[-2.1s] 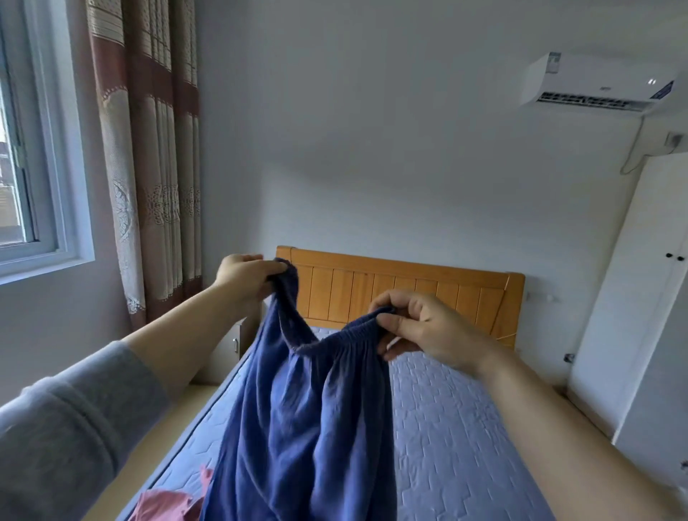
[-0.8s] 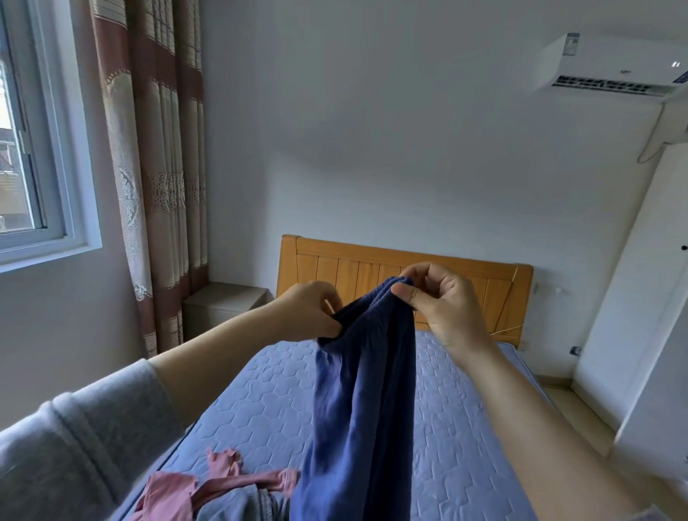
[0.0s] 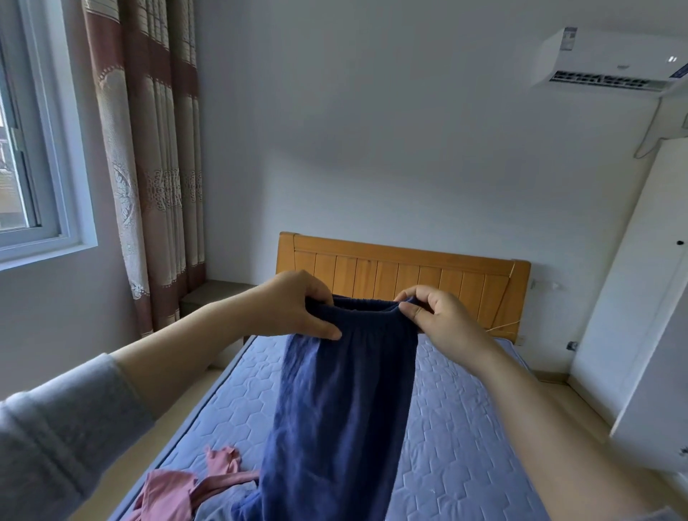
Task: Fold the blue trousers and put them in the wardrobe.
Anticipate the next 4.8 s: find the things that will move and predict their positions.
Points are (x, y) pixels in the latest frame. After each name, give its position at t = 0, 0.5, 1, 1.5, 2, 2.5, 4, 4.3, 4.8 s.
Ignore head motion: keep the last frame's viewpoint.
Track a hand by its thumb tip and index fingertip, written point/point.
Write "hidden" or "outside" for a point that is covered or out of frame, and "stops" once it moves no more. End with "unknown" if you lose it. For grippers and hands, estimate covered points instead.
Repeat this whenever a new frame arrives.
blue trousers: (339, 430) (348, 434) (378, 462) (390, 430) (390, 441) (352, 452) outside outside outside
left hand: (339, 337)/(325, 327) (358, 307)/(349, 283) (310, 359)/(296, 358) (313, 411)/(308, 447) (326, 436)/(325, 434) (276, 398)/(271, 405) outside outside outside
right hand: (400, 303)/(391, 304) (377, 341)/(377, 294) (376, 306)/(383, 311) (386, 271)/(390, 279) (415, 273)/(418, 278) (476, 328)/(483, 341) outside outside outside

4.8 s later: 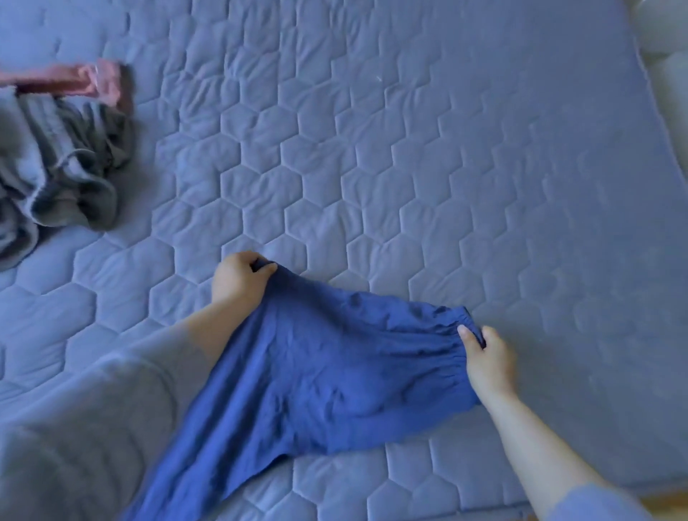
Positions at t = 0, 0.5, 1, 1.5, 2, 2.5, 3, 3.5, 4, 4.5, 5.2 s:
blue trousers: (301, 376) (280, 381) (280, 381) (253, 395) (278, 383) (275, 387) (232, 373) (223, 369) (232, 383) stops
left hand: (270, 263)/(268, 273) (238, 280)/(223, 270) (32, 435)/(33, 426) outside (7, 498)/outside (21, 467)/(13, 470) outside outside (9, 475)/(25, 426) (43, 467)/(56, 432) (58, 477)/(73, 429)
right hand: (464, 326)/(473, 350) (385, 328)/(410, 301) (149, 409)/(154, 385) (73, 452)/(76, 434) (182, 503)/(177, 496) (138, 410)/(129, 389) (99, 354)/(102, 358) (83, 353)/(79, 356) (113, 382)/(111, 375) (142, 413)/(137, 402) (98, 426)/(105, 429)

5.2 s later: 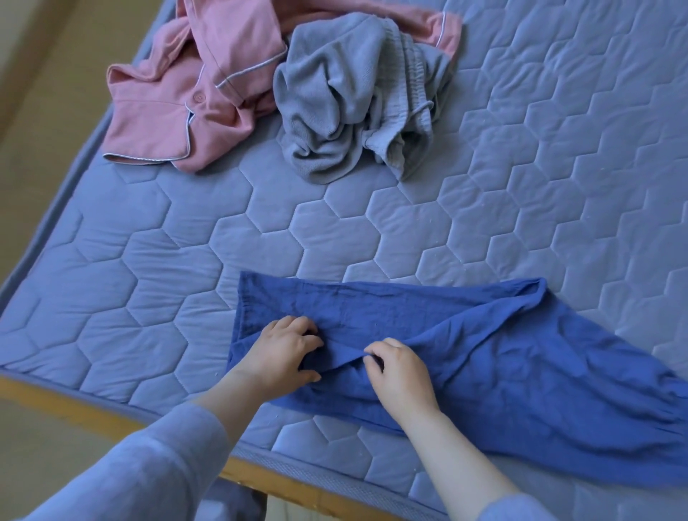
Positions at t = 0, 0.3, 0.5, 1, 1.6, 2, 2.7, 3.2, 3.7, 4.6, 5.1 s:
blue trousers: (478, 371) (480, 370) (472, 377) (458, 349) (456, 365) (460, 362) (459, 362) (450, 361) (450, 361) (489, 296) (522, 306)
left hand: (322, 376)/(326, 340) (308, 336)/(293, 351) (276, 314)/(262, 337) (219, 286)/(222, 309) (240, 314)/(224, 330) (238, 320)/(221, 337) (242, 315)/(241, 322) (246, 318)/(230, 326) (379, 349)/(373, 351) (672, 398)/(672, 367) outside
right hand: (368, 352)/(365, 355) (360, 333)/(367, 347) (351, 322)/(359, 337) (305, 271)/(308, 281) (291, 409)/(294, 390) (286, 404)/(285, 404) (284, 395)/(282, 391) (329, 387)/(324, 381) (476, 422)/(466, 415) (684, 449)/outside outside

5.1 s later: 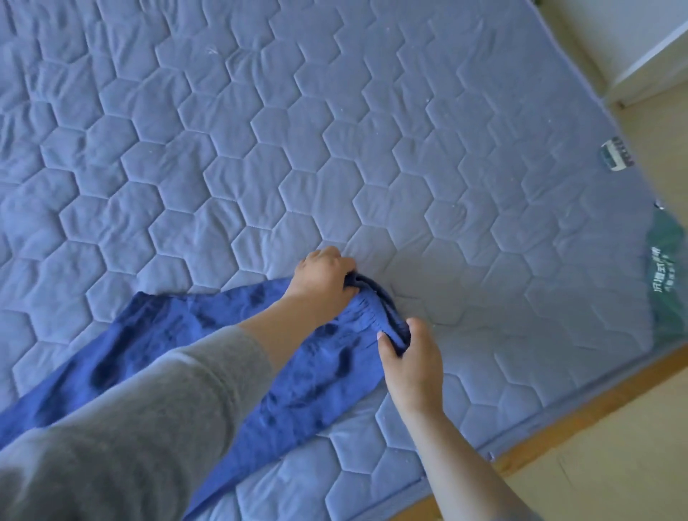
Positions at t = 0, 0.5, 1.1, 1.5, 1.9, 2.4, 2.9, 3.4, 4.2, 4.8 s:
blue trousers: (129, 344) (157, 469) (97, 481) (93, 499) (62, 513) (3, 518) (3, 518) outside outside (51, 479)
left hand: (355, 281)/(351, 272) (193, 331)/(202, 319) (55, 433)/(61, 422) (93, 426)/(72, 446) (59, 439)/(45, 435) outside outside outside outside outside
right hand: (384, 331)/(397, 338) (252, 396)/(267, 384) (102, 512)/(102, 483) (105, 510)/(126, 472) (69, 520)/(101, 492) outside outside outside outside outside

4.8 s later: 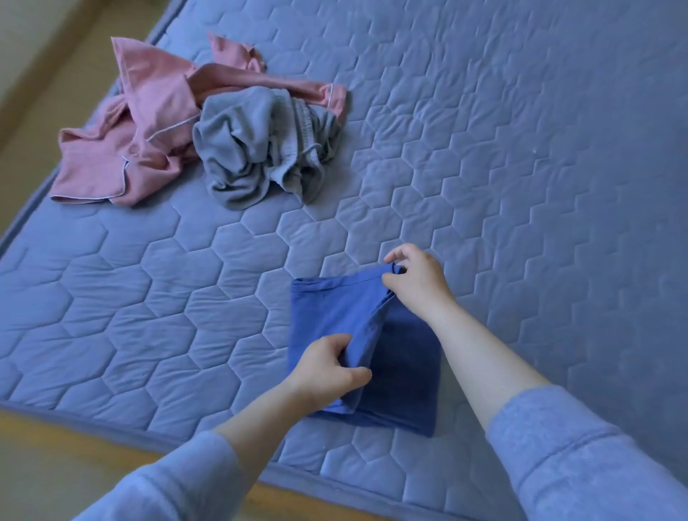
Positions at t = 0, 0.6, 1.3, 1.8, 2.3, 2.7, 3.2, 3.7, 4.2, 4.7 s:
blue trousers: (368, 342) (372, 344) (372, 344) (367, 345) (389, 363) (665, 479) hidden hidden hidden hidden
left hand: (364, 371)/(347, 368) (435, 388)/(435, 393) (331, 351)/(323, 351) (320, 348)/(310, 347) (333, 328)/(334, 317) (499, 284)/(526, 259) unknown
right hand: (391, 277)/(386, 264) (445, 311)/(445, 294) (428, 381)/(431, 390) (407, 354)/(425, 356) (446, 359)/(454, 361) outside unknown

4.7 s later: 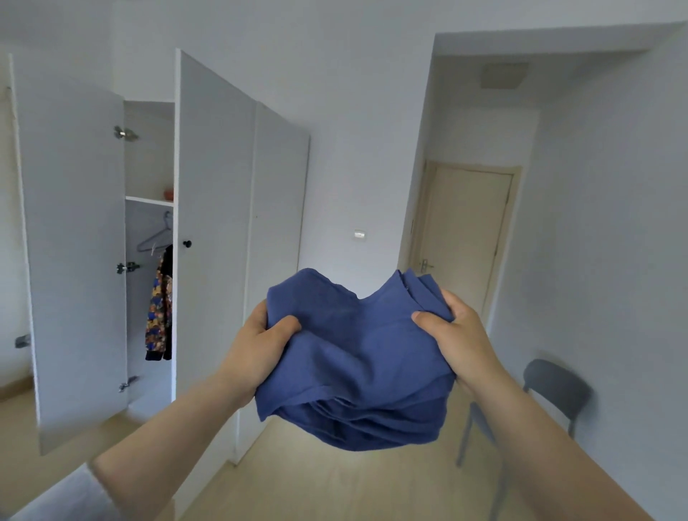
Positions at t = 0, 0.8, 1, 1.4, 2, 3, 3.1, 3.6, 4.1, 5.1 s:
blue trousers: (357, 362) (317, 281) (303, 274) (256, 267) (132, 260) (59, 237) (67, 231) (125, 210) (183, 195) (230, 210)
left hand: (294, 315)/(298, 302) (281, 263)/(283, 255) (270, 259)/(273, 251) (223, 254)/(223, 249) (88, 248)/(88, 244) (24, 218)/(24, 216) (33, 212)/(33, 210) (107, 195)/(109, 192) (168, 182)/(171, 180) (224, 203)/(231, 194)
right hand: (413, 313)/(414, 283) (343, 255)/(342, 240) (324, 250)/(323, 234) (272, 243)/(269, 229) (149, 233)/(149, 219) (79, 219)/(77, 209) (87, 214)/(86, 204) (140, 194)/(140, 184) (196, 179)/(199, 173) (238, 206)/(240, 204)

